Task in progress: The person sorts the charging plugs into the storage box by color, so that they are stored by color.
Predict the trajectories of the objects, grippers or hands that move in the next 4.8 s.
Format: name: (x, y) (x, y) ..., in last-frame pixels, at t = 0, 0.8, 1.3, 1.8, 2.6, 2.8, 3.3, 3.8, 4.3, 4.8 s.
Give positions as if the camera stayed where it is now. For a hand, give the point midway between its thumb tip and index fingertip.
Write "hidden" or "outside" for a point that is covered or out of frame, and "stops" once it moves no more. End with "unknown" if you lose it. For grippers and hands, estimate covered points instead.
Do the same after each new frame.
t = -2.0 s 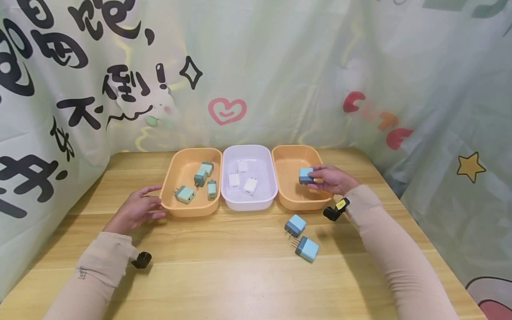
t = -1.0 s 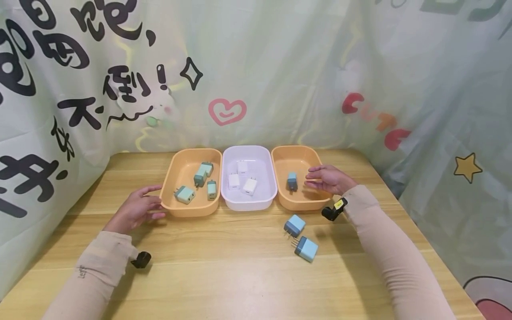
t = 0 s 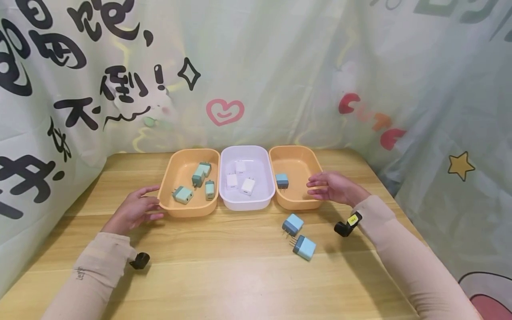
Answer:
blue charging plug: (304, 247) (304, 247) (304, 247) (304, 247) (304, 248) (305, 247) (308, 238) (308, 225) (305, 210) (302, 195)
right hand: (316, 180) (313, 206) (309, 226) (307, 237) (309, 251) (310, 251) (309, 236) (309, 223) (306, 207) (304, 192)

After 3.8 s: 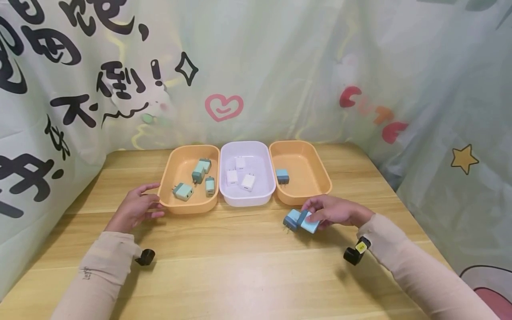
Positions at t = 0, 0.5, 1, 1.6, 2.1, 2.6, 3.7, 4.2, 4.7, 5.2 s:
blue charging plug: (309, 221) (305, 206) (302, 191) (303, 179) (304, 175) (302, 174) (296, 175) stops
right hand: (309, 219) (307, 203) (305, 187) (306, 176) (308, 172) (309, 171) (308, 171) (309, 171) (314, 176) (313, 190)

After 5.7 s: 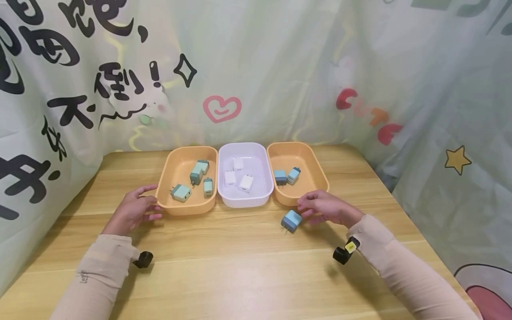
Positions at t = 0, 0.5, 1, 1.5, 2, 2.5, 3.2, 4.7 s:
blue charging plug: (291, 221) (291, 221) (290, 222) (288, 225) (289, 226) (290, 224) (292, 208) (300, 182)
right hand: (302, 205) (298, 211) (293, 216) (292, 225) (293, 223) (293, 220) (295, 203) (307, 177)

